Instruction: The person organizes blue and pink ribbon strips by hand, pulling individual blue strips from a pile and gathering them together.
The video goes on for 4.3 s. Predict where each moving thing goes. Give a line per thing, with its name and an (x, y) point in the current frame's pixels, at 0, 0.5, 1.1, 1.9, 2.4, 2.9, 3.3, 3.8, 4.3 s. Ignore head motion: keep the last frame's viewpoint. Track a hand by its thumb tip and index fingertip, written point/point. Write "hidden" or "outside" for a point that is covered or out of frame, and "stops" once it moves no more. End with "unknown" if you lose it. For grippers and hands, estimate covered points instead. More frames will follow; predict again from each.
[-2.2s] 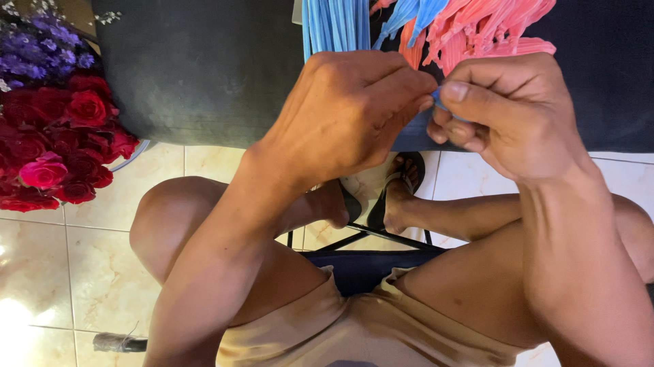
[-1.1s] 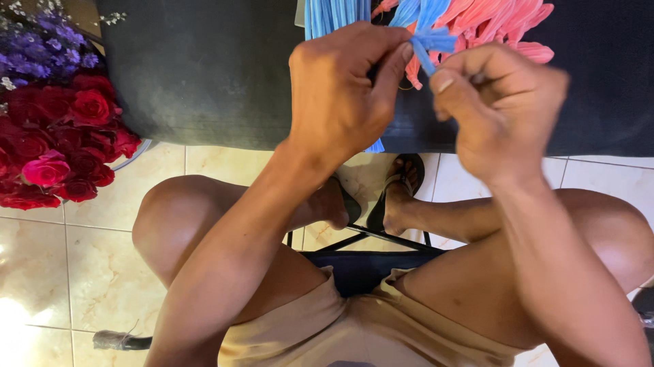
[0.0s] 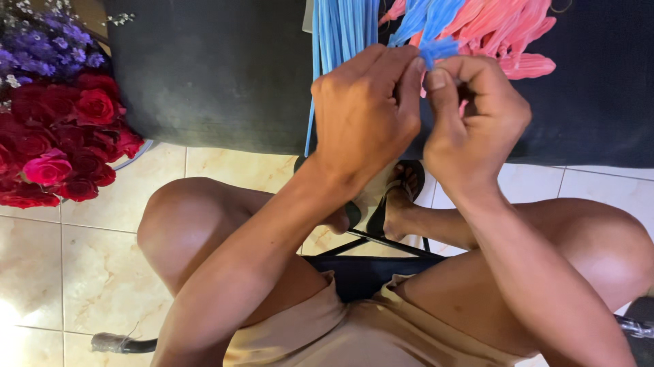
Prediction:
blue ribbon strip bundle with twisted ends: (429, 53) (451, 101) (459, 90) (452, 71) (443, 70) (440, 62) (446, 69) (449, 65) (441, 63)
left hand: (409, 60)/(417, 65) (455, 103)/(443, 132) (454, 95)/(457, 90) (441, 82)/(447, 71) (431, 82)/(437, 75) (433, 76)/(434, 63) (438, 81)/(438, 72) (440, 78)/(441, 75) (434, 75)/(433, 74)
right hand: (442, 69)/(435, 83) (456, 88)/(462, 90) (502, 93)/(489, 63) (471, 56)/(490, 42) (456, 69)/(450, 64) (455, 78)/(461, 48) (449, 87)/(467, 59) (452, 79)/(473, 52) (463, 70)/(457, 68)

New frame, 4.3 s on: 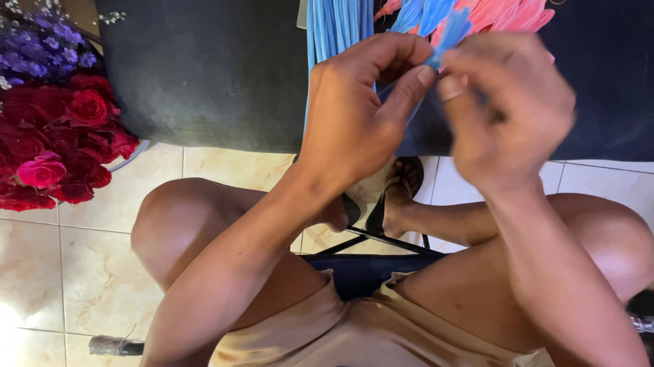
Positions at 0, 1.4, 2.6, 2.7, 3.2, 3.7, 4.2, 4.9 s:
blue ribbon strip bundle with twisted ends: (435, 59) (436, 90) (429, 88) (428, 89) (447, 171) (435, 76) (432, 90) (428, 96)
left hand: (428, 71)/(427, 70) (430, 92)/(423, 123) (417, 96)/(391, 123) (416, 95)/(400, 121) (445, 174)/(435, 181) (411, 79)/(416, 77) (426, 91)/(383, 112) (421, 102)/(369, 119)
right hand: (458, 65)/(452, 63) (455, 74)/(464, 67) (441, 79)/(453, 83) (445, 80)/(455, 87) (460, 147)/(461, 144) (444, 94)/(445, 97) (426, 97)/(442, 82) (433, 101)/(447, 89)

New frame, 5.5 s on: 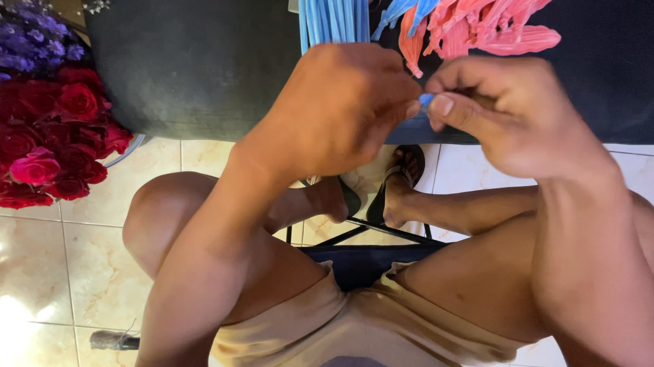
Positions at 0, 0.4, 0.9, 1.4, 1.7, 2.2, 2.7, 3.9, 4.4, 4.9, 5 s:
blue ribbon strip bundle with twisted ends: (425, 101) (423, 79) (417, 94) (445, 9) (399, 17) (452, 37) (473, 33) (476, 45) (456, 41) (458, 40) (445, 40)
left hand: (412, 106)/(388, 111) (415, 81)/(376, 111) (407, 98)/(366, 112) (412, 50)/(410, 54) (423, 34)/(399, 79) (452, 83)/(429, 123) (425, 86)/(413, 129) (434, 91)/(408, 130) (432, 68)/(432, 72) (425, 65)/(422, 86) (417, 58)/(419, 76)
right hand: (430, 100)/(437, 114) (426, 82)/(440, 66) (428, 84)/(428, 99) (459, 28)/(456, 34) (412, 69)/(406, 86) (449, 45)/(447, 61) (441, 48)/(437, 67) outside/(542, 2) (450, 29)/(461, 50) (457, 33)/(450, 46) (459, 32)/(453, 53)

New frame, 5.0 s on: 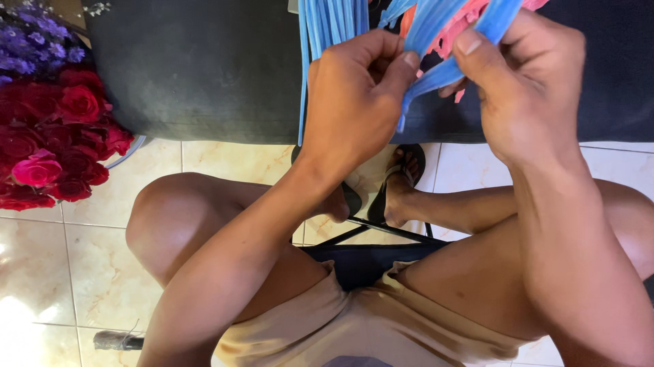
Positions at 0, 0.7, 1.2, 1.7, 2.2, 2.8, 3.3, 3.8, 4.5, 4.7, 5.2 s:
blue ribbon strip bundle with twisted ends: (445, 41) (454, 31) (460, 29) (505, 43) (512, 70) (499, 47) (503, 62) (487, 40) (477, 38) (465, 38) (491, 62)
left hand: (417, 59)/(419, 76) (433, 75)/(410, 110) (433, 83)/(414, 118) (449, 101)/(427, 131) (461, 110)/(428, 143) (432, 104)/(428, 124) (449, 109)/(421, 143) (430, 91)/(419, 117) (419, 96)/(397, 129) (415, 106)/(413, 121) (417, 109)/(392, 140)
right hand: (459, 33)/(453, 53) (441, 45)/(446, 62) (443, 50)/(433, 69) (472, 26)/(419, 73) (584, 5)/(539, 41) (444, 72)/(384, 65) outside/(485, 20) (426, 83)/(397, 61) outside (423, 73)/(361, 72) outside/(473, 34)

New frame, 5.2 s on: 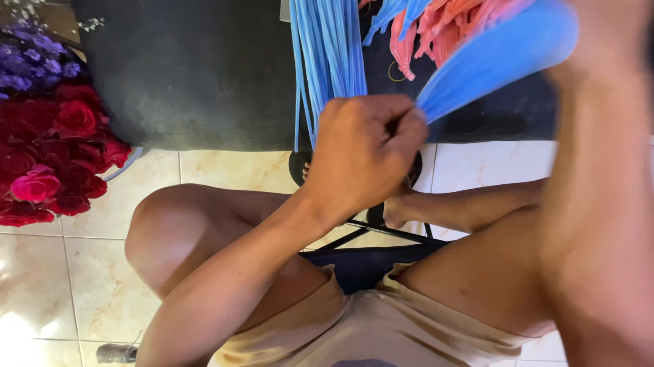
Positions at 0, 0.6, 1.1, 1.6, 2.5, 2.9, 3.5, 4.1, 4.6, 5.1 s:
blue ribbon strip bundle with twisted ends: (480, 66) (409, 114) (410, 142) (415, 143) (411, 106) (391, 65) (382, 59) (455, 37) (480, 62) (481, 45)
left hand: (410, 114)/(387, 145) (429, 90)/(444, 84) (449, 97)/(476, 80) (447, 89)/(462, 108) (406, 56)/(431, 52) (380, 10)/(356, 54) outside/(317, 37) (420, 82)/(415, 120) (444, 110)/(417, 151) (432, 102)/(425, 144)
right hand: outside/(463, 38) (433, 70)/(430, 49) (472, 102)/(438, 63) (472, 89)/(438, 64) (459, 24)/(406, 26) (388, 89)/(380, 117) (393, 86)/(374, 119) (432, 48)/(379, 48) outside/(451, 32) (440, 60)/(418, 89)

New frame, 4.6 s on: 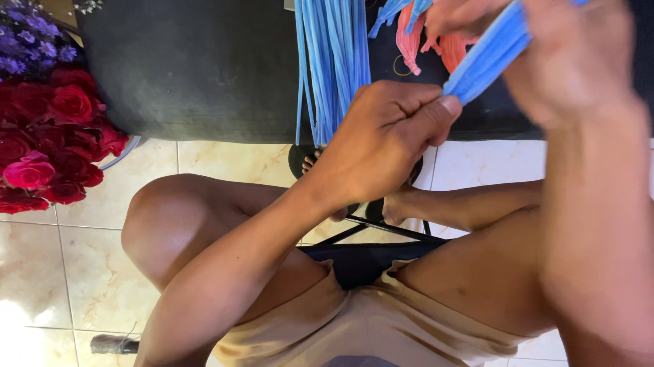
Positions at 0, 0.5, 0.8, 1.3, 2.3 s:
blue ribbon strip bundle with twisted ends: (490, 53) (493, 35) (496, 66) (503, 52) (467, 3)
left hand: (452, 103)/(422, 146) (439, 94)/(429, 139) (461, 110)/(442, 150) (441, 104)/(430, 148) (418, 74)/(427, 116)
right hand: outside/(460, 22) (449, 50)/(425, 81) outside/(548, 31) outside/(495, 17) (435, 34)/(424, 38)

